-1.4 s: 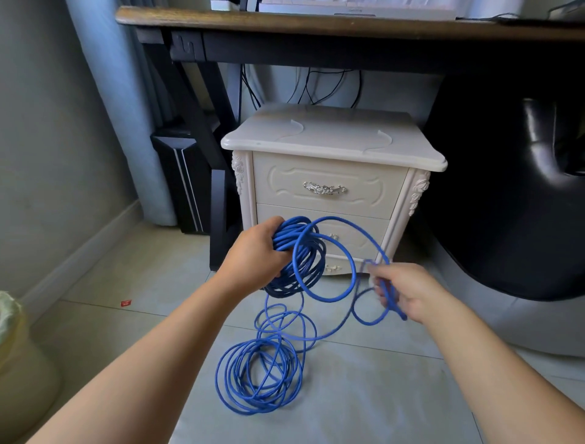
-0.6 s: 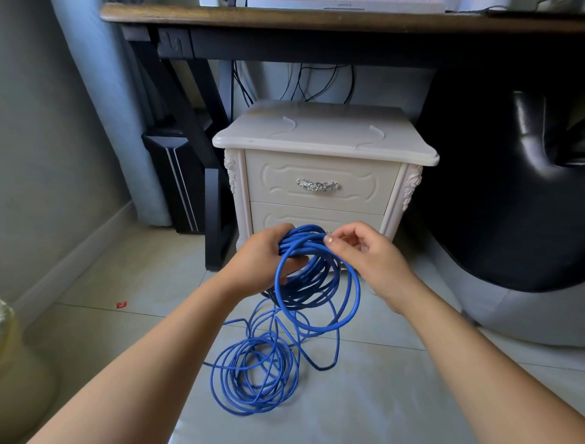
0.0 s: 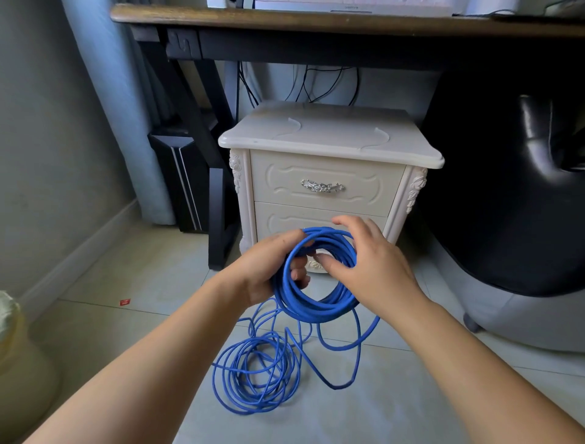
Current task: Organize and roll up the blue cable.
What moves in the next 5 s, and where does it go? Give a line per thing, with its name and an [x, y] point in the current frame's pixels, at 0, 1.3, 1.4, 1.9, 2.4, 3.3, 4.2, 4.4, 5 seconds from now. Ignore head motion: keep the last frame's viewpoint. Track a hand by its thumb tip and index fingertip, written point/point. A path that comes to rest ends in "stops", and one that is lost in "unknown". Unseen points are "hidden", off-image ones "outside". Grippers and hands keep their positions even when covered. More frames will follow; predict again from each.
blue cable: [316, 275] [335, 266] [339, 270] [324, 279] [313, 252] [324, 286] [315, 248] [322, 253] [330, 257]
left hand: [316, 233]/[312, 253] [324, 273]/[327, 225] [329, 271]/[327, 215] [313, 255]/[313, 252] [294, 236]/[292, 235] [313, 259]/[325, 248] [293, 227]/[292, 227] [300, 233]/[301, 234] [321, 253]/[321, 247]
right hand: [322, 249]/[332, 220] [352, 255]/[346, 240] [353, 257]/[348, 244] [323, 265]/[334, 240] [309, 268]/[325, 249] [318, 266]/[330, 248] [345, 216]/[327, 236] [324, 244]/[334, 234] [342, 257]/[342, 232]

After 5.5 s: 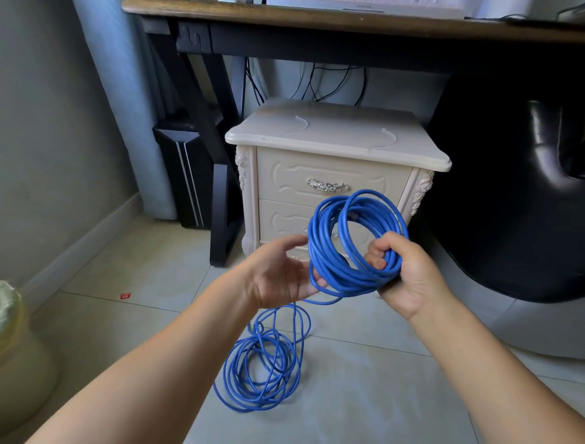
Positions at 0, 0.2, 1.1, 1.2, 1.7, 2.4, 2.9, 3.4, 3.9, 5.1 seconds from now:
blue cable: [355, 244] [352, 247] [330, 270] [327, 269] [320, 254] [328, 242] [339, 238] [332, 266] [325, 246] [327, 254]
left hand: [317, 241]/[329, 266] [315, 246]/[334, 254] [319, 255]/[327, 235] [316, 254]/[324, 233] [304, 238]/[312, 218] [313, 231]/[316, 205] [330, 239]/[322, 219] [321, 248]/[326, 226] [311, 229]/[305, 230] [312, 227]/[311, 224]
right hand: [371, 246]/[390, 250] [367, 251]/[387, 253] [368, 244]/[349, 254] [370, 239]/[362, 251] [356, 218]/[341, 216] [330, 248]/[332, 247] [353, 253]/[359, 234] [333, 258]/[331, 234] [327, 255]/[343, 238] [326, 261]/[340, 244]

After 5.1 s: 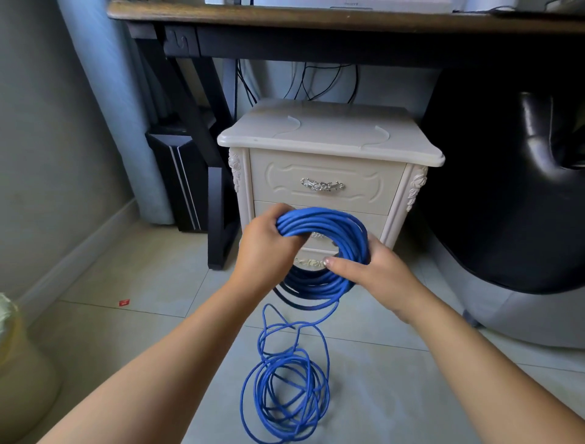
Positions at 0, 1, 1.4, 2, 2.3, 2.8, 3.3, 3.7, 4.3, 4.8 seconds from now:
blue cable: [321, 255] [336, 244] [328, 279] [314, 240] [334, 242] [328, 266] [316, 245] [326, 243] [329, 276] [320, 263]
left hand: [305, 228]/[304, 224] [329, 242]/[318, 224] [315, 257]/[326, 241] [295, 227]/[293, 224] [327, 239]/[316, 233] [312, 250]/[315, 244] [298, 230]/[295, 230] [308, 240]/[306, 242] [321, 266]/[339, 222] [308, 236]/[308, 233]
right hand: [320, 261]/[333, 244] [352, 252]/[352, 233] [324, 270]/[325, 245] [314, 251]/[325, 235] [348, 250]/[349, 232] [323, 255]/[329, 224] [317, 253]/[338, 222] [331, 246]/[346, 225] [334, 267]/[322, 240] [323, 252]/[337, 222]

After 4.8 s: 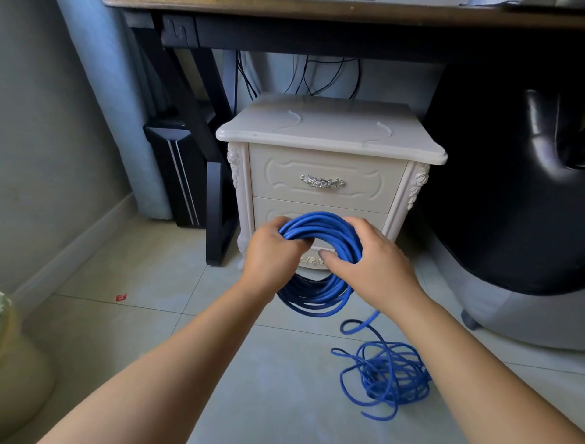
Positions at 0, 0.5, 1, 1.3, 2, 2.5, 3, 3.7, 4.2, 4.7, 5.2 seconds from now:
blue cable: [318, 262] [321, 238] [326, 268] [326, 271] [322, 243] [331, 268] [323, 255] [342, 237] [332, 280] [324, 251] [313, 231]
left hand: [307, 234]/[307, 231] [306, 226]/[301, 227] [317, 259]/[323, 206] [318, 251]/[313, 244] [304, 230]/[300, 226] [320, 255]/[323, 210] [310, 232]/[308, 223] [327, 236]/[322, 233] [323, 268]/[332, 238] [309, 231]/[309, 224] [293, 218]/[290, 215]
right hand: [322, 250]/[336, 220] [324, 251]/[351, 209] [337, 267]/[320, 222] [329, 261]/[326, 213] [326, 243]/[332, 230] [340, 265]/[328, 230] [321, 251]/[328, 223] [353, 250]/[359, 220] [339, 273]/[322, 235] [330, 243]/[333, 232] [329, 238]/[332, 228]

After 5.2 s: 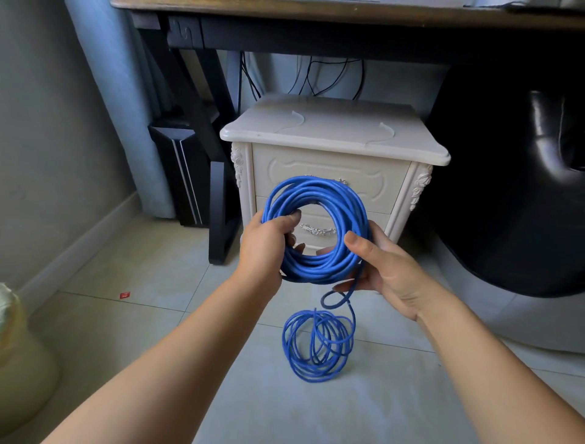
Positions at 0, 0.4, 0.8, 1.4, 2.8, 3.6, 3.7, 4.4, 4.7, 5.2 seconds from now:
blue cable: [315, 230] [332, 237] [325, 273] [316, 233] [317, 234] [333, 276] [331, 277] [323, 235] [338, 236] [329, 274]
left hand: [295, 218]/[293, 214] [320, 230]/[316, 228] [320, 262]/[326, 216] [302, 219]/[294, 214] [299, 219]/[297, 215] [328, 267]/[339, 227] [321, 260]/[328, 246] [309, 227]/[305, 232] [331, 237]/[324, 232] [322, 258]/[321, 244]
right hand: [331, 237]/[334, 227] [348, 243]/[352, 224] [336, 269]/[321, 237] [333, 246]/[336, 227] [342, 236]/[326, 234] [338, 271]/[333, 250] [332, 266]/[327, 239] [330, 245]/[338, 234] [352, 246]/[357, 224] [324, 267]/[333, 236]

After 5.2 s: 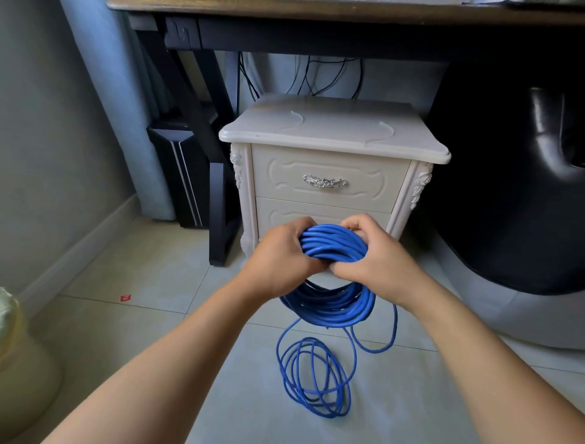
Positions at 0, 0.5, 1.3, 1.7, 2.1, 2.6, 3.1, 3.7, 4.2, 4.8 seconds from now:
blue cable: [331, 275] [328, 245] [334, 273] [320, 243] [347, 245] [367, 231] [407, 220] [356, 246] [337, 267] [346, 250]
left hand: [323, 258]/[322, 245] [313, 225]/[304, 222] [323, 249]/[322, 242] [302, 220]/[300, 222] [333, 214]/[337, 235] [370, 300]/[365, 301] [308, 256]/[312, 264] [325, 228]/[323, 198] [326, 241]/[320, 235] [316, 212]/[335, 238]
right hand: [325, 268]/[334, 236] [334, 241]/[341, 233] [324, 259]/[336, 223] [348, 226]/[334, 235] [362, 245]/[363, 234] [374, 241]/[374, 235] [411, 231]/[419, 231] [373, 239]/[376, 224] [341, 236]/[341, 225] [359, 245]/[360, 239]

